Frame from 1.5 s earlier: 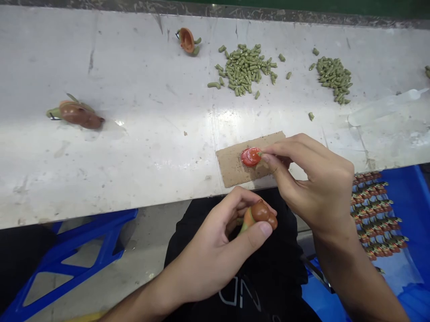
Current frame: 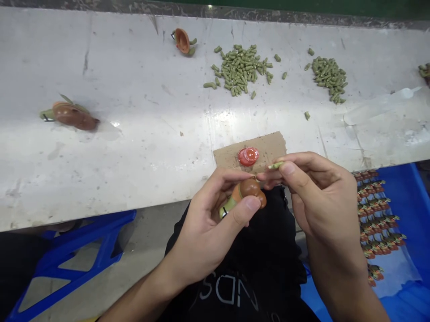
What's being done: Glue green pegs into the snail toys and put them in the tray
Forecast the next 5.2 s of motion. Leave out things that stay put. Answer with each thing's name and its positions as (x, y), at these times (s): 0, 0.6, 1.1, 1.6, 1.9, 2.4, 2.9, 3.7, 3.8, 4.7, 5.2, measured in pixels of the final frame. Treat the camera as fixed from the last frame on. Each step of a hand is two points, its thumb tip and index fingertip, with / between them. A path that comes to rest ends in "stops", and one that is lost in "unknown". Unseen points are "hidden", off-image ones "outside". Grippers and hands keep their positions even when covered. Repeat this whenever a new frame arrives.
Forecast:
brown and green snail toy: (245, 195) (249, 195) (250, 195) (254, 198) (251, 186) (250, 176) (239, 183) (218, 190) (219, 189) (217, 188) (235, 185)
small green peg: (275, 165) (267, 176) (264, 179) (272, 180) (272, 165) (254, 156) (248, 159) (225, 168) (225, 168) (223, 166) (239, 161)
small green peg: (307, 115) (307, 115) (307, 115) (307, 115) (307, 115) (304, 110) (273, 183) (257, 157) (256, 158) (262, 157) (266, 173)
left hand: (264, 192)/(258, 185) (265, 194)/(259, 185) (265, 197)/(262, 184) (264, 205)/(271, 186) (257, 184)/(259, 168) (255, 168)/(249, 170) (272, 184)/(250, 171) (237, 187)/(224, 180) (235, 186)/(225, 179) (233, 185)/(223, 179) (251, 191)/(251, 184)
right hand: (274, 161)/(276, 164) (267, 175)/(271, 173) (266, 179)/(265, 179) (271, 181)/(271, 183) (282, 150)/(278, 146) (305, 115)/(295, 116) (268, 188)/(272, 181) (264, 165)/(250, 164) (264, 165)/(250, 164) (262, 158)/(263, 159) (262, 173)/(268, 174)

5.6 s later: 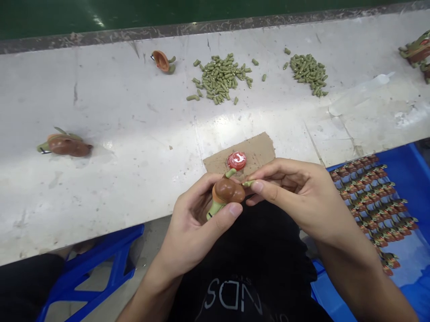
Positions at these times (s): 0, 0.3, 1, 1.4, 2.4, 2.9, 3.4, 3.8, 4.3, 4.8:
brown and green snail toy: (226, 194) (231, 200) (274, 217) (322, 229) hidden hidden hidden hidden hidden hidden
brown and green snail toy: (66, 145) (66, 145) (66, 145) (66, 145) (66, 145) (66, 145) (101, 149) (127, 152) (196, 191) (253, 230)
small green peg: (230, 173) (239, 181) (286, 198) hidden hidden hidden hidden hidden hidden hidden
small green peg: (249, 183) (249, 189) (293, 207) hidden hidden hidden hidden hidden hidden hidden
left hand: (242, 198)/(242, 192) (245, 205)/(243, 193) (286, 222)/(287, 215) (340, 239)/(330, 230) (304, 220)/(292, 206) (154, 182)/(165, 170) unknown
right hand: (241, 184)/(248, 185) (249, 189)/(247, 194) (308, 209)/(305, 190) (333, 235)/(319, 223) unknown

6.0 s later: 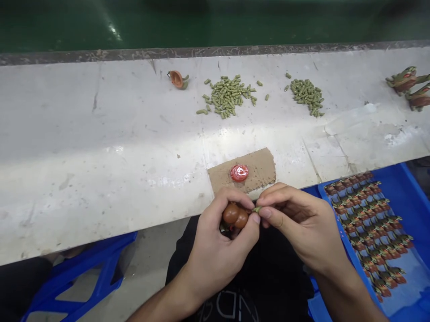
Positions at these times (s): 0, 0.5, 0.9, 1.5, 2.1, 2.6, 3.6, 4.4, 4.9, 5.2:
brown and green snail toy: (234, 217) (231, 218) (230, 219) (222, 210) (224, 209) (235, 211) (243, 213) (256, 204) (251, 209) (258, 214)
small green peg: (257, 209) (257, 210) (250, 173) (246, 175) (256, 174) (256, 190) (255, 197) (248, 183) (249, 190) (256, 195)
small green peg: hidden hidden hidden hidden hidden hidden hidden hidden (314, 122) (302, 125)
left hand: (259, 213)/(254, 213) (255, 219)/(246, 213) (244, 214)/(244, 204) (238, 203)/(234, 195) (238, 203)/(237, 190) (252, 207)/(250, 199) (257, 216)/(256, 202) (240, 186)/(243, 192) (244, 198)/(242, 197) (251, 204)/(248, 200)
right hand: (254, 213)/(259, 209) (255, 205)/(253, 207) (256, 175)/(247, 174) (256, 180)/(244, 179) (257, 175)/(255, 173) (255, 189)/(255, 189) (255, 197)/(254, 198) (312, 119)/(301, 110) (312, 129)/(305, 115) (305, 129)/(295, 128)

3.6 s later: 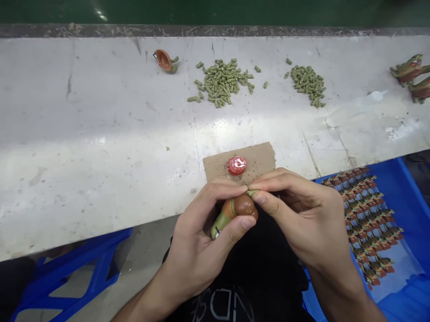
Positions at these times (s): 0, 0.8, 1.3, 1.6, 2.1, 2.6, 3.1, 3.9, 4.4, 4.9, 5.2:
brown and green snail toy: (236, 212) (239, 199) (238, 204) (244, 208) (232, 201) (220, 204) (224, 210) (215, 210) (226, 201) (233, 206) (237, 216)
small green peg: (251, 192) (243, 177) (244, 184) (252, 190) (236, 176) (224, 180) (226, 190) (219, 190) (230, 178) (238, 184) (246, 197)
small green peg: hidden hidden (316, 112) (303, 116) (265, 203) (251, 193) (242, 169) (257, 168) (257, 186) (254, 195) (257, 204)
left hand: (253, 213)/(252, 198) (235, 180)/(238, 186) (238, 193)/(237, 192) (246, 199)/(244, 196) (256, 200)/(239, 187) (240, 196)/(225, 189) (231, 200)/(228, 193) (229, 198)/(220, 192) (247, 204)/(246, 203) (254, 210)/(249, 205) (257, 222)/(253, 210)
right hand: (252, 192)/(250, 193) (313, 108)/(303, 99) (313, 120)/(306, 105) (306, 120)/(295, 119) (267, 202)/(267, 205) (252, 187)/(251, 188) (251, 175)/(234, 175) (256, 167)/(257, 170) (255, 185)/(255, 185) (251, 196)/(253, 197) (256, 205)/(255, 211)

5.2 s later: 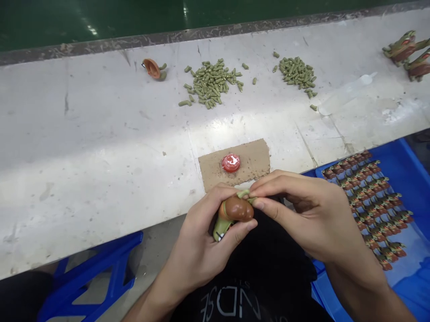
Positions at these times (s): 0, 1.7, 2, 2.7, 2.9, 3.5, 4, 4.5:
brown and green snail toy: (233, 213) (425, 240) hidden hidden hidden hidden hidden hidden
brown and green snail toy: hidden hidden hidden hidden hidden hidden outside (225, 216)
small green peg: hidden hidden hidden hidden hidden hidden (247, 94) (265, 170)
right hand: (250, 200)/(249, 206) (410, 223)/(415, 227) unknown

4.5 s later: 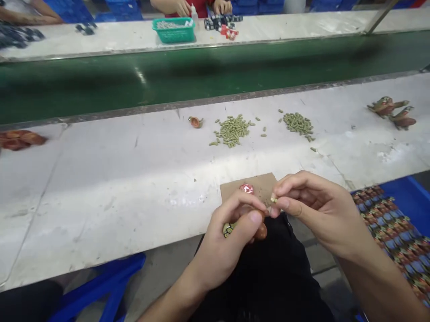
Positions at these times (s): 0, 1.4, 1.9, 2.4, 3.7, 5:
brown and green snail toy: (247, 230) (235, 239) (239, 230) (240, 230) (246, 221) (243, 221)
small green peg: (274, 199) (254, 194) (251, 191) (256, 191) (261, 206) (279, 203)
left hand: (267, 215)/(266, 212) (249, 229)/(250, 221) (249, 226)/(249, 215) (249, 226)/(250, 214) (254, 216)/(257, 216) (250, 221)/(252, 208)
right hand: (270, 201)/(277, 199) (262, 195)/(251, 196) (261, 197)/(249, 196) (264, 194)/(253, 194) (257, 205)/(260, 208) (286, 209)/(275, 208)

